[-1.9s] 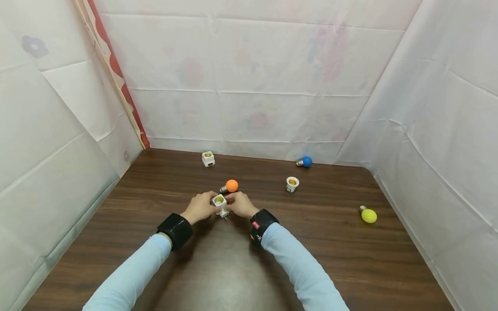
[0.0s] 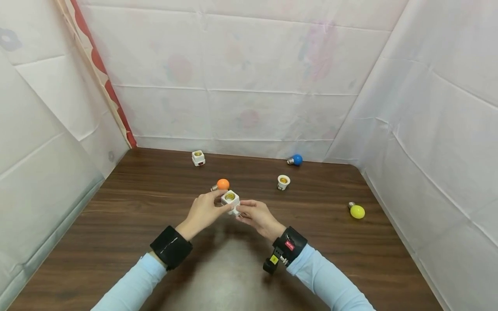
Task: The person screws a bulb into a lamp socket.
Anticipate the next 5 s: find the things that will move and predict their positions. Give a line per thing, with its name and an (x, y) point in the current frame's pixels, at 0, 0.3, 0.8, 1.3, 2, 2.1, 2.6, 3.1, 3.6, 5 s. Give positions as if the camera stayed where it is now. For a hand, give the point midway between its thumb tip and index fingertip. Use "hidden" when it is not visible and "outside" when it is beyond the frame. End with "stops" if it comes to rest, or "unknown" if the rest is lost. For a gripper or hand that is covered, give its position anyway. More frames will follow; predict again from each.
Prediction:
white square plug-in lamp socket: (231, 201) (230, 207) (228, 210) (229, 211) (235, 210) (236, 210) (241, 209) stops
orange light bulb: (223, 185) (223, 185) (223, 185) (223, 185) (223, 185) (223, 185) (223, 185) (225, 185) (224, 186) (239, 179)
left hand: (223, 200) (221, 203) (222, 210) (223, 210) (227, 204) (225, 197) (217, 179) (219, 184) (217, 187) (234, 180)
right hand: (230, 207) (230, 209) (229, 210) (230, 212) (236, 211) (237, 211) (242, 210) stops

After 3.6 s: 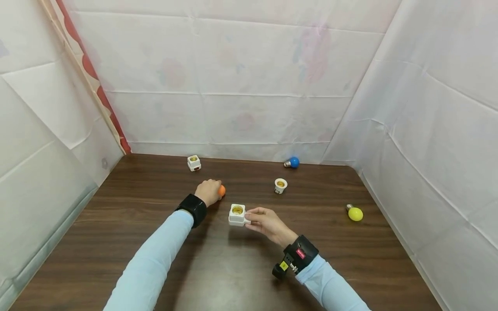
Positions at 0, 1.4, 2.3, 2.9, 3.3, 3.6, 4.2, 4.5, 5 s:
orange light bulb: (221, 191) (235, 185) (237, 200) (236, 203) (238, 203) (237, 204) (238, 202) (237, 204) (236, 210)
left hand: (214, 192) (231, 186) (232, 201) (231, 203) (232, 194) (236, 200) (234, 200) (233, 203) (230, 209)

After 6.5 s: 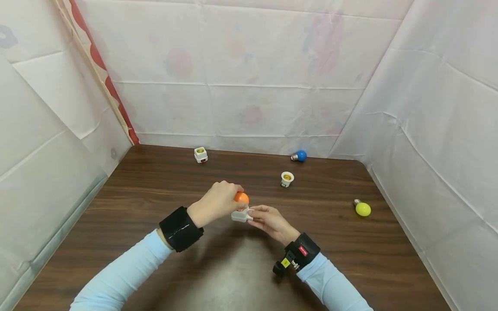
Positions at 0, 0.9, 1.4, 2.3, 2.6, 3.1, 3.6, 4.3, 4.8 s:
left hand: (238, 200) (232, 209) (240, 206) (238, 203) (238, 206) (237, 206) (240, 198) (240, 202) (237, 207)

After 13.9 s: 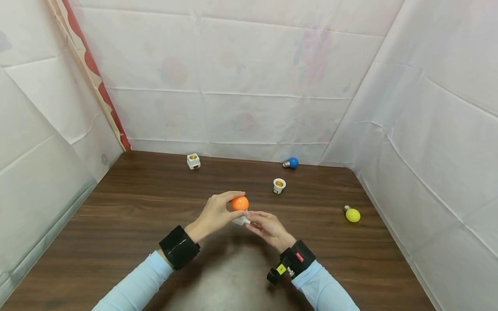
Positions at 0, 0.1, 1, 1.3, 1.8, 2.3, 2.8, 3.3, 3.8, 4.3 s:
white square plug-in lamp socket: (240, 219) (240, 220) (242, 220) (242, 221) (241, 222) (240, 223) (242, 223) (240, 227) (239, 235) (239, 227)
orange light bulb: (240, 204) (240, 205) (242, 204) (243, 206) (242, 207) (242, 208) (243, 209) (240, 215) (240, 224) (240, 216)
left hand: (238, 205) (238, 206) (239, 205) (240, 206) (240, 208) (240, 211) (236, 213) (232, 220) (231, 230) (231, 222)
right hand: (240, 215) (239, 216) (240, 216) (241, 218) (241, 219) (240, 221) (241, 220) (238, 227) (235, 236) (236, 228)

